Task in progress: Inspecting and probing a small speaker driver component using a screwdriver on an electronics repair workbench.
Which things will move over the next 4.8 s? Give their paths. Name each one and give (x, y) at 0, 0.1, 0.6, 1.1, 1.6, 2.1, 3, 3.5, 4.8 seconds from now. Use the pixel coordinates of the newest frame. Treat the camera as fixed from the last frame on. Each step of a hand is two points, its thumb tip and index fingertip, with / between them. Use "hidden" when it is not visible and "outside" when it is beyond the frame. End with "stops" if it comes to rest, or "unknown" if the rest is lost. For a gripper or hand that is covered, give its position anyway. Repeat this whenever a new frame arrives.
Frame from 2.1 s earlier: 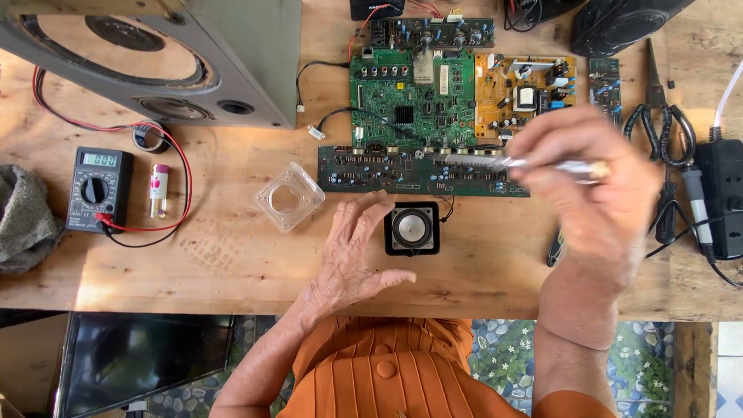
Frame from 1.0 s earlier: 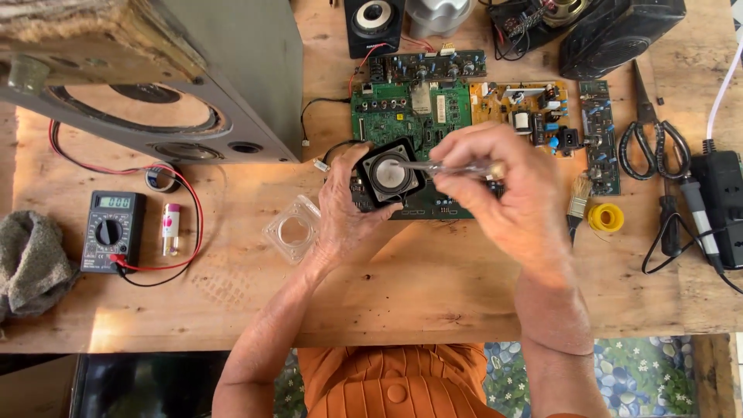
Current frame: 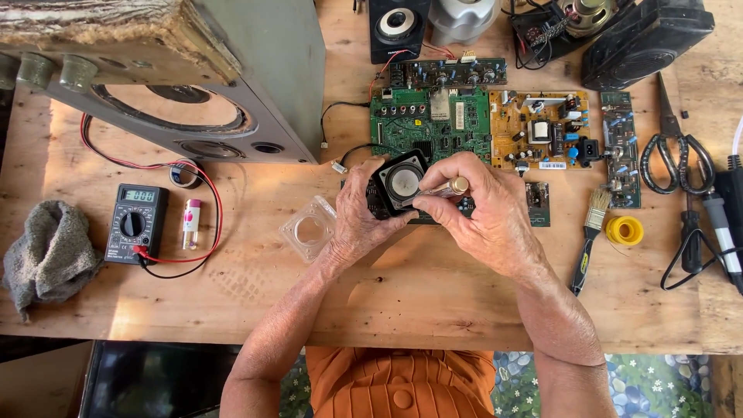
small black square speaker: (401, 183) (401, 185) (401, 186) (400, 187) (399, 201) (433, 247) (429, 244) (427, 247) (436, 245)
clear-handled screwdriver: (437, 192) (437, 193) (439, 179) (443, 181) hidden hidden hidden hidden (441, 256)
left hand: (417, 216)/(382, 163) (417, 216)/(382, 163) (423, 219)/(390, 156) (423, 218)/(392, 156) (426, 219)/(395, 169) (438, 270)/(421, 235) (436, 277)/(436, 221) (432, 276)/(437, 220) (425, 273)/(428, 248)
right hand: (419, 194)/(428, 181) (419, 192)/(428, 180) (415, 181)/(432, 158) (441, 180)/(430, 171) (457, 147)/(430, 165) (401, 206)/(390, 243) (490, 256)/(460, 276) (467, 254)/(437, 264) (419, 258)/(427, 238)

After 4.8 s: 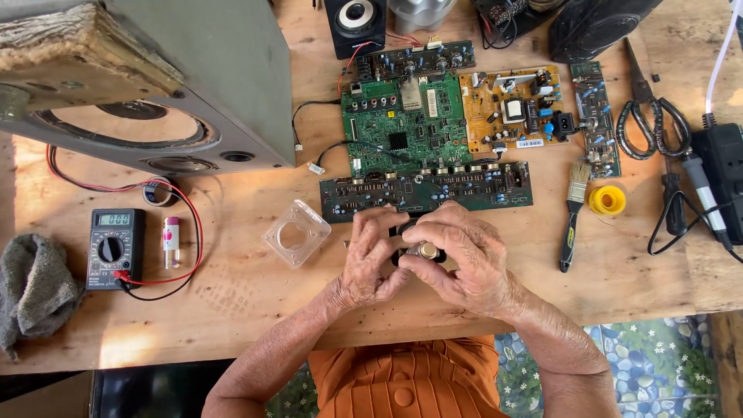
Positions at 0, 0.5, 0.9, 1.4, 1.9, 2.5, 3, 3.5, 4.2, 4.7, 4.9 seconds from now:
clear-handled screwdriver: (420, 250) (414, 265) hidden hidden hidden (414, 259) (423, 256) hidden hidden hidden hidden
left hand: (410, 267)/(411, 242) (404, 265)/(399, 258) (400, 281)/(401, 259) (400, 282)/(402, 257) (410, 281)/(402, 255) (413, 267)/(405, 254) (414, 265)/(404, 254) (413, 267)/(403, 254) (414, 272)/(403, 255) stops
right hand: (398, 255)/(404, 234) (395, 272)/(385, 248) (384, 285)/(376, 278) (397, 284)/(382, 282) (401, 278)/(406, 271) (410, 264)/(418, 249) (420, 257)/(436, 244) (406, 277)/(411, 268) (405, 279)/(392, 267) (397, 285)/(382, 275) (397, 288)/(380, 273)

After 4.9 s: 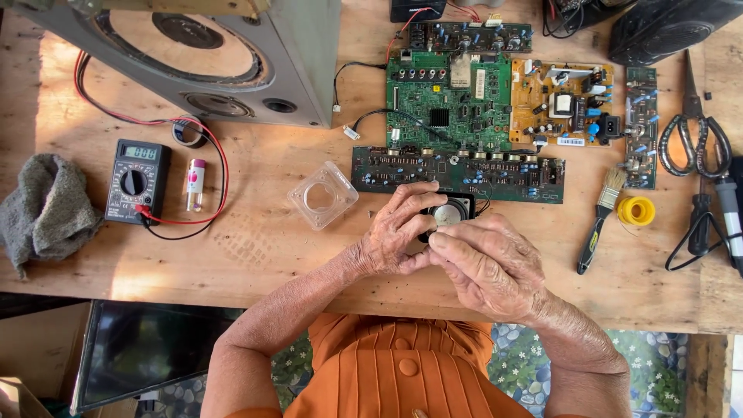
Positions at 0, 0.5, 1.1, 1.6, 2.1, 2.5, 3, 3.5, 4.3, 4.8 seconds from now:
clear-handled screwdriver: hidden hidden hidden hidden (466, 234) (468, 239) (473, 240) (495, 247) (509, 245) (526, 221)
left hand: (442, 249)/(434, 230) (442, 253)/(433, 230) (443, 251)/(432, 228) (442, 242)/(436, 227) (438, 236)/(433, 230) (438, 234)/(439, 226) (439, 233)/(437, 230) (443, 233)/(431, 228) (377, 169)/(379, 171) (344, 158)/(347, 158)
right hand: (437, 258)/(426, 240) (437, 258)/(430, 239) (444, 250)/(444, 229) (455, 240)/(445, 221) (449, 244)/(449, 233) (452, 250)/(446, 240) (468, 252)/(454, 241) (508, 261)/(512, 254) (512, 252)/(528, 242) (538, 220)/(560, 208)

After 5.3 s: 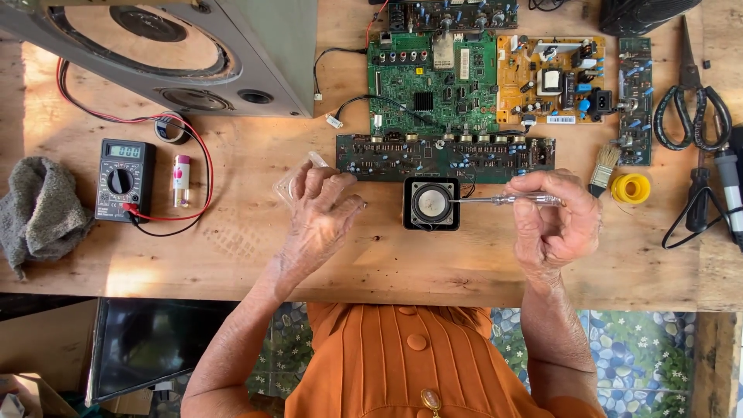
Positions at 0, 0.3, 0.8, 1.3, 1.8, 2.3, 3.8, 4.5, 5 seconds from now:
clear-handled screwdriver: (509, 200) (509, 201) (515, 219) (501, 224) (501, 226) (502, 225) (477, 223) (469, 228) (473, 232)
left hand: (364, 203)/(356, 206) (362, 203)/(355, 209) (350, 200)/(350, 200) (404, 230)/(400, 213) (412, 229)/(407, 206) (412, 228)/(409, 209) (474, 229)/(472, 217) (464, 233)/(465, 222) (466, 236)/(466, 210)
right hand: (519, 197)/(543, 181) (522, 199)/(545, 185) (533, 220)/(562, 207) (507, 225)/(524, 216) (504, 228)/(521, 217) (506, 225)/(523, 214) (461, 224)/(493, 184) (460, 227)/(473, 206) (462, 233)/(472, 214)

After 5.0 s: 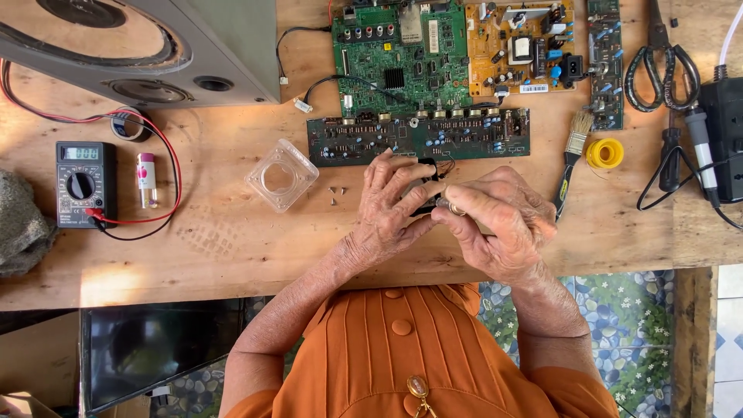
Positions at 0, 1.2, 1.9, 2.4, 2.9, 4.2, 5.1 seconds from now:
small black square speaker: (418, 188) (420, 192) (419, 192) (418, 188) (418, 190) (419, 191) (422, 202)
clear-handled screwdriver: (448, 206) (474, 206) (483, 206) (489, 206) (498, 213) (482, 199) hidden
right hand: (438, 208)/(446, 187) (522, 221)/(472, 211) (500, 155)/(485, 174) (508, 204)/(478, 210) (553, 209)/(531, 205) (509, 175)/(483, 192) (431, 178)/(435, 211)

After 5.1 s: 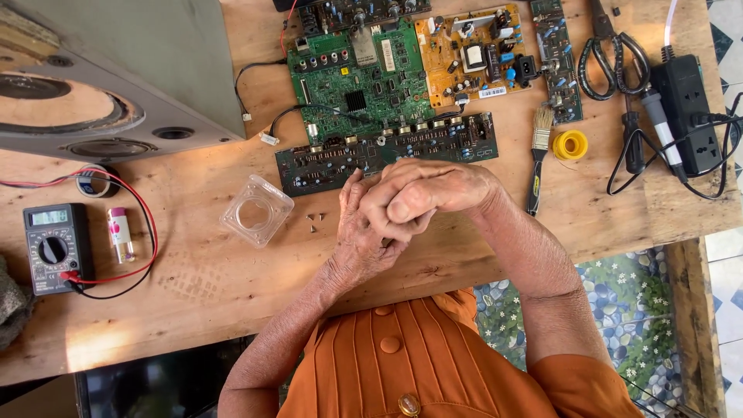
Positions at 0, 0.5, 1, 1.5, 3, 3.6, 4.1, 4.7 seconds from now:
small black square speaker: (398, 220) (400, 228) (392, 214) (396, 202) (388, 202) (392, 204) (394, 207) (393, 211)
clear-handled screwdriver: hidden hidden hidden (453, 216) hidden (413, 212) (446, 236) hidden
left hand: (415, 224)/(412, 215) (421, 235)/(419, 219) (419, 216)/(414, 212) (425, 221)/(423, 215) (411, 221)/(402, 210) (417, 218)/(404, 229) (417, 228)/(412, 187) (414, 228)/(411, 203)
right hand: (393, 206)/(404, 235) (409, 185)/(402, 211) (422, 190)/(407, 212) (470, 205)/(447, 201) (409, 251)/(397, 274) (400, 229)/(381, 199) (465, 242)/(436, 245) (444, 256)/(456, 269)

